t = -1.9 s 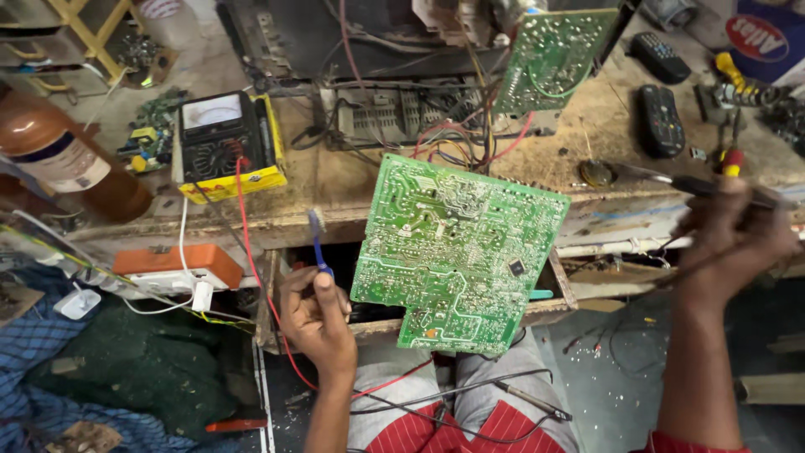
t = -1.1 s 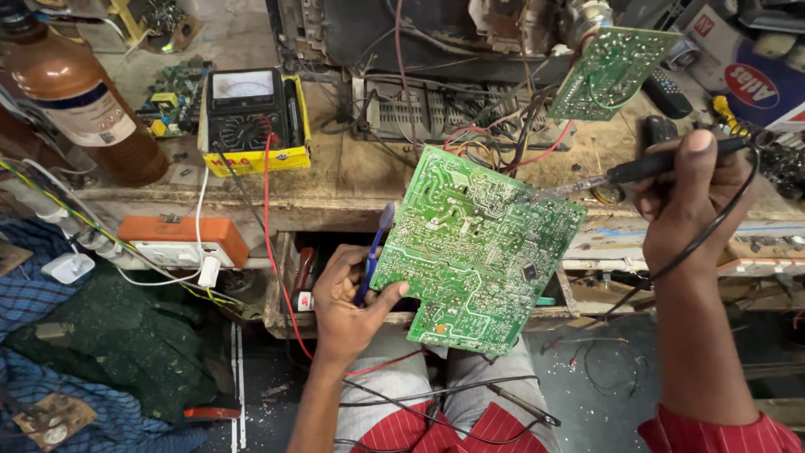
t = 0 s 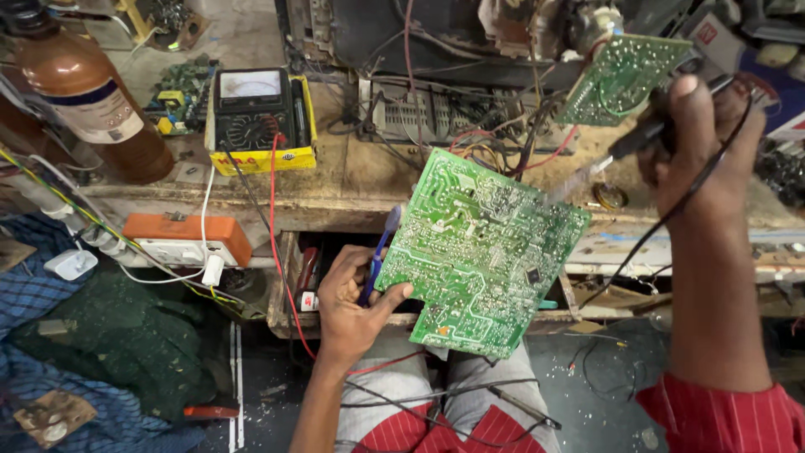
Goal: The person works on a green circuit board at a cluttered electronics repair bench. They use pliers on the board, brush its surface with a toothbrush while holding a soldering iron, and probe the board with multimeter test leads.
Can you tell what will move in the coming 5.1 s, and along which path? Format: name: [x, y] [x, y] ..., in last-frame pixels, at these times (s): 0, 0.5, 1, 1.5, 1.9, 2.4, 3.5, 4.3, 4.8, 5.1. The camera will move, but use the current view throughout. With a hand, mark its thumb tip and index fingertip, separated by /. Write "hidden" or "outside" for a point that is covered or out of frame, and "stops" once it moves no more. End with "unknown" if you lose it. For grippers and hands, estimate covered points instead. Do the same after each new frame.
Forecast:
black-handled soldering iron: [631, 142] [612, 144] [610, 142] [616, 146] [612, 148] [615, 166] [638, 192] [541, 300] [531, 298] [531, 297]
right hand: [678, 87]/[664, 118] [669, 88]/[653, 113] [659, 82]/[644, 113] [669, 89]/[653, 118] [662, 98]/[647, 125] [658, 109]/[641, 138] [718, 177]/[706, 186] [541, 330]/[556, 318] [528, 328]/[542, 314] [529, 325]/[545, 314]

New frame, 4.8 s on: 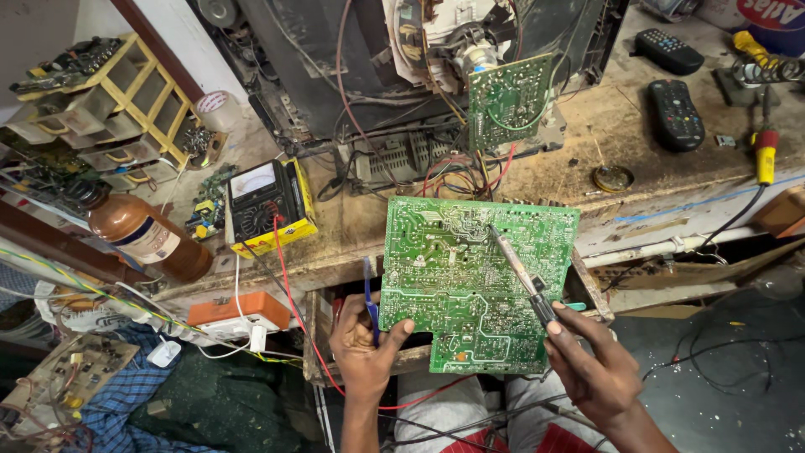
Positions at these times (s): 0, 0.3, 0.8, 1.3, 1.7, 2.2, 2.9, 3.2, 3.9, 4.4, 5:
black-handled soldering iron: [541, 306] [540, 305] [578, 293] [550, 303] [573, 295] [600, 181] [557, 149] [538, 161] [549, 143] [545, 168] [564, 156]
right hand: [548, 337]/[554, 322] [548, 335]/[556, 321] [579, 322]/[593, 307] [556, 329]/[567, 312] [586, 321]/[597, 304] [659, 132]/[629, 161] [583, 83]/[579, 120] [539, 88]/[538, 119] [571, 73]/[570, 113] [560, 97]/[566, 138] [602, 94]/[589, 131]

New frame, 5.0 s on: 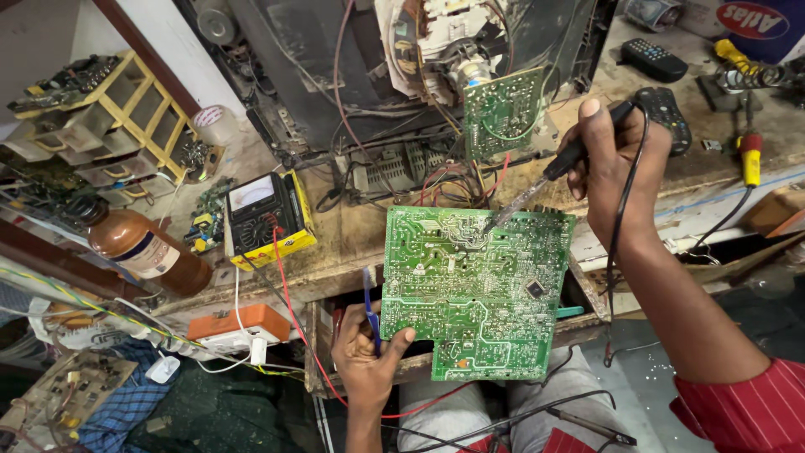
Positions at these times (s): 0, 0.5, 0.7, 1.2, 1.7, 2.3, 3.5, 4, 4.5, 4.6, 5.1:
green main circuit board: [475, 292] [480, 292] [483, 289] [489, 288] [487, 289] [489, 290] [475, 318] stops
black-handled soldering iron: [561, 162] [616, 199] [612, 253] [583, 278] [576, 286] [579, 288] hidden hidden hidden hidden hidden
blue toothbrush: [370, 311] [366, 312] [362, 312] [355, 313] [355, 314] [356, 312] [338, 286] [340, 241] hidden hidden hidden
left hand: [409, 329]/[384, 303] [408, 330]/[382, 306] [403, 332]/[378, 306] [401, 334]/[372, 306] [400, 335]/[372, 308] [401, 335]/[373, 308] [345, 312]/[335, 306] [338, 261]/[326, 243] unknown
right hand: [596, 102]/[584, 138] [687, 180]/[659, 191] [667, 256]/[643, 251] [607, 290]/[608, 277] [588, 303]/[608, 290] [595, 305]/[613, 293] unknown

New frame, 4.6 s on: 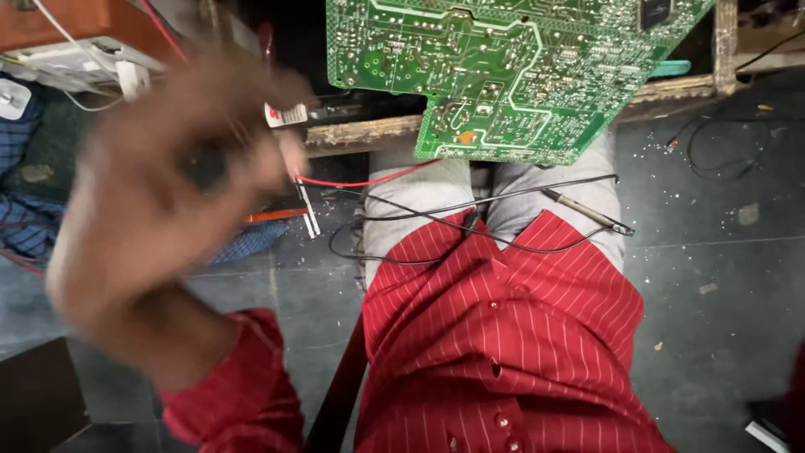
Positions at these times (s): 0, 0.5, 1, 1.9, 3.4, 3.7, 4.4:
red multimeter test probe: [472, 221] [461, 226] [471, 224] [490, 216] hidden hidden [555, 189]
black and silver test probe: [586, 211] [573, 219] [572, 224] hidden hidden hidden hidden
left hand: [277, 146]/[278, 98] [431, 215]/[440, 196] [444, 206]/[464, 186] [460, 223]/[478, 217] [463, 205]/[472, 164] [480, 151]/[481, 117] [571, 197]/[629, 143]
right hand: [674, 63]/[690, 44] [588, 223]/[587, 199] [603, 261]/[543, 213] [480, 189]/[464, 171] unknown

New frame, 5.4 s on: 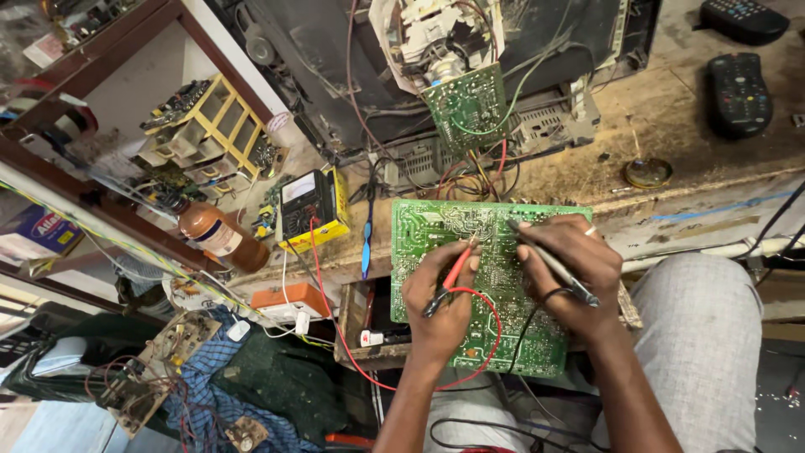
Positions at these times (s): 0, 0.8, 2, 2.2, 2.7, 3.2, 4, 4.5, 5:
right hand: [524, 248]/[526, 227] [515, 248]/[514, 229] [511, 251]/[508, 227] [512, 249]/[510, 227] [510, 255]/[508, 232] stops

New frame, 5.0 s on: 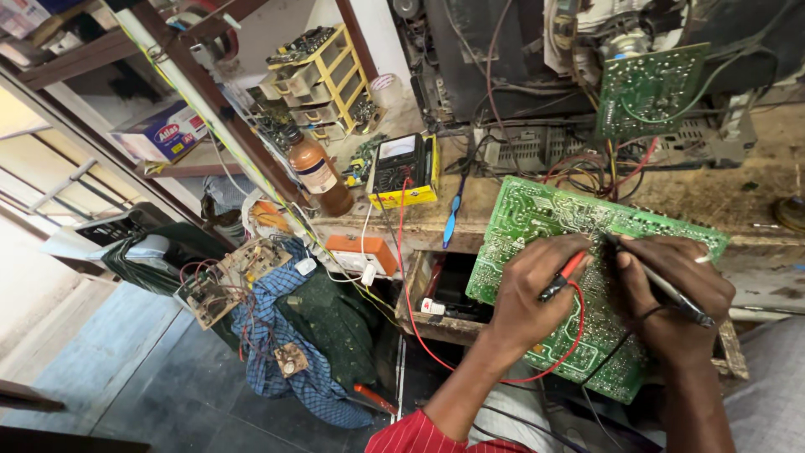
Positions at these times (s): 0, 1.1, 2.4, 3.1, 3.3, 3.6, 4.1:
left hand: [578, 272]/[586, 241] [405, 180]/[407, 175] [376, 165]/[385, 135] [576, 272]/[582, 245] [589, 274]/[595, 249] [593, 274]/[602, 247] [597, 270]/[601, 247]

